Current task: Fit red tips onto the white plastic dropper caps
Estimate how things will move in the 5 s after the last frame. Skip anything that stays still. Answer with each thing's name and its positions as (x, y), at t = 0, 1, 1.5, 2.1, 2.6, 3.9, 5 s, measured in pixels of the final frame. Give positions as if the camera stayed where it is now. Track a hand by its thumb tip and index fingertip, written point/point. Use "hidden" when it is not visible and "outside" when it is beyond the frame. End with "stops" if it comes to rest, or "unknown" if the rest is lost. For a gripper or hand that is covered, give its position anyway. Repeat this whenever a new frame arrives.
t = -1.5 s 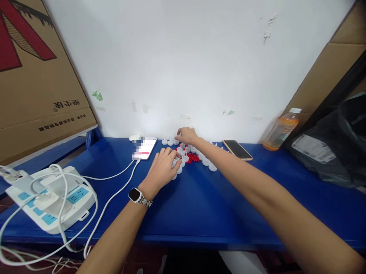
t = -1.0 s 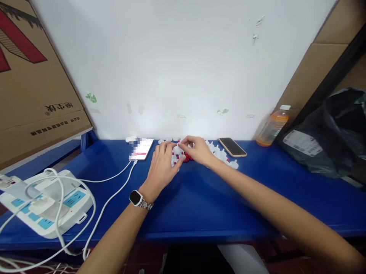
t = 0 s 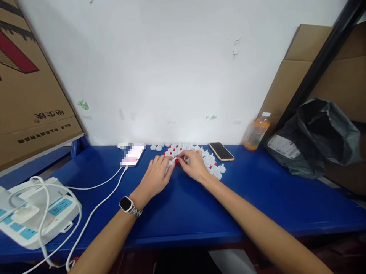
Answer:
white dropper cap: hidden hidden hidden (165, 146) (168, 147) (171, 162) (176, 163)
left hand: (174, 165)/(174, 161) (178, 167)/(178, 165) (177, 166)/(177, 162) (167, 165)/(168, 166) (167, 164)/(168, 166) (174, 166)/(172, 162) (179, 168)/(175, 167)
right hand: (180, 158)/(179, 161) (178, 156)/(180, 161) (176, 158)/(179, 163) (168, 143)/(166, 144) (169, 142)/(169, 141) (178, 163)/(178, 164) (177, 156)/(181, 162)

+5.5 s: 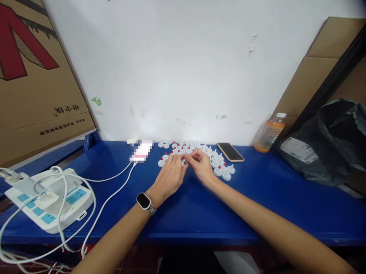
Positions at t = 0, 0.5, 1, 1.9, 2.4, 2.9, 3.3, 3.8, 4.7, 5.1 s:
white dropper cap: hidden hidden (169, 141) (180, 160) (181, 163) (183, 163) (182, 163) (183, 162) (168, 149) (168, 149)
left hand: (187, 165)/(185, 157) (176, 160)/(175, 159) (170, 157)/(170, 158) (181, 163)/(180, 158) (182, 165)/(179, 164) (183, 165)/(180, 166) (183, 166)/(180, 166) (185, 166)/(180, 166) (169, 160)/(167, 160) (166, 159)/(165, 159)
right hand: (185, 153)/(190, 158) (180, 136)/(177, 136) (170, 139)/(172, 139) (188, 157)/(189, 158) (188, 157)/(188, 158) (186, 158)/(184, 158) (187, 156)/(185, 156) (184, 155)/(184, 160) (171, 145)/(170, 146) (166, 140)/(167, 142)

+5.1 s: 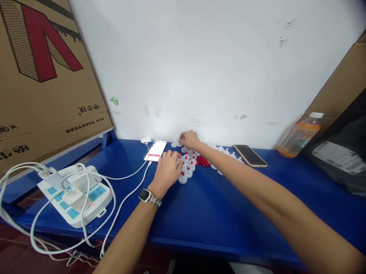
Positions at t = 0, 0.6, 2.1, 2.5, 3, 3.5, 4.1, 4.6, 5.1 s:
white dropper cap: (180, 144) (197, 162) (200, 157) (181, 148) hidden hidden hidden hidden hidden
white dropper cap: (174, 144) (174, 144) (174, 144) (174, 144) (174, 144) (182, 148) (195, 162) (196, 161) (199, 163)
small red tip: hidden (207, 159) (204, 152) (182, 143) hidden hidden hidden hidden hidden
small red tip: hidden hidden hidden hidden hidden hidden (200, 162) (203, 159) (205, 157)
left hand: (182, 160)/(181, 159) (200, 167)/(196, 161) (200, 161)/(199, 149) (180, 159)/(179, 157) (181, 161)/(180, 159) (185, 157)/(180, 147) (199, 166)/(196, 161) (202, 166)/(197, 165) (205, 169)/(202, 167)
right hand: (180, 140)/(181, 142) (208, 158)/(208, 163) (207, 151)/(207, 154) (184, 145)/(183, 146) (175, 141)/(176, 140) (184, 143)/(185, 146) (201, 166)/(201, 166) (205, 157)/(204, 159) (206, 157)/(208, 159)

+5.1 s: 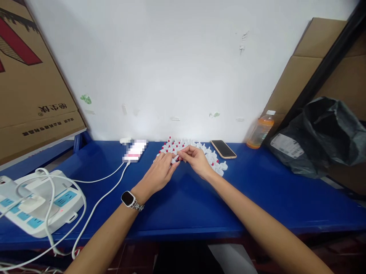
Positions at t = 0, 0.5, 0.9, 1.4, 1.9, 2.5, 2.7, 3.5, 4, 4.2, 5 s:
white dropper cap: (174, 159) (174, 159) (168, 142) hidden hidden hidden hidden hidden hidden hidden hidden
small red tip: hidden hidden hidden hidden hidden hidden (182, 154) (183, 152) (178, 157) (183, 165) (183, 165)
left hand: (179, 164)/(177, 163) (178, 163)/(177, 162) (159, 155)/(158, 150) (161, 158)/(158, 156) (161, 158)/(158, 157) (175, 160)/(174, 154) (176, 162)/(174, 157) (177, 161)/(175, 155) (177, 161)/(177, 154) (177, 159)/(178, 150) (184, 164)/(182, 165)
right hand: (178, 153)/(182, 155) (174, 154)/(181, 156) (168, 134)/(166, 135) (160, 137)/(161, 136) (159, 137)/(161, 134) (178, 151)/(179, 154) (182, 152)/(184, 155) (184, 149)/(184, 152) (179, 151)/(182, 158) (180, 150)/(182, 156) (195, 169)/(195, 166)

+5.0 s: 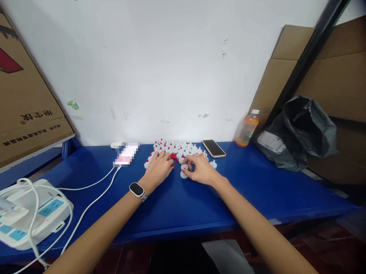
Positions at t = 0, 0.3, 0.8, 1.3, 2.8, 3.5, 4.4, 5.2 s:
white dropper cap: hidden (190, 152) (173, 151) (163, 156) (165, 161) (168, 161) (170, 158) hidden
small red tip: hidden hidden hidden hidden (176, 162) (171, 156) (172, 153) hidden
left hand: (174, 166)/(172, 166) (176, 157)/(176, 157) (171, 157)/(169, 151) (164, 156)/(167, 156) (169, 164)/(169, 159) (172, 164)/(173, 160) (174, 164)/(168, 146) (170, 161)/(171, 160)
right hand: (184, 169)/(184, 167) (190, 152)/(190, 152) (173, 147)/(174, 150) (174, 168)/(176, 168) (178, 165)/(180, 168) (171, 153)/(174, 156) (172, 153)/(178, 157) (177, 144)/(177, 144)

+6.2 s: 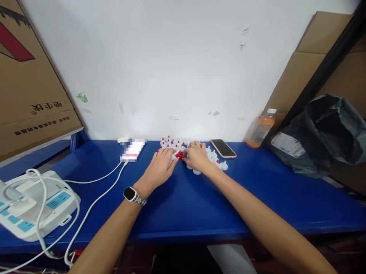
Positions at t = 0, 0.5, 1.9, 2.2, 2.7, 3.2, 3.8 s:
white dropper cap: (174, 156) (175, 157) (189, 152) (189, 154) hidden hidden hidden
white dropper cap: hidden hidden hidden hidden (182, 144) (178, 155) (176, 156)
small red tip: (182, 155) (182, 151) (188, 147) hidden hidden hidden hidden
right hand: (183, 157)/(185, 158) (182, 150)/(183, 150) (188, 147)/(189, 148) (189, 149)/(189, 150) (181, 138)/(181, 139) (181, 147)/(181, 153) (186, 155)/(187, 154)

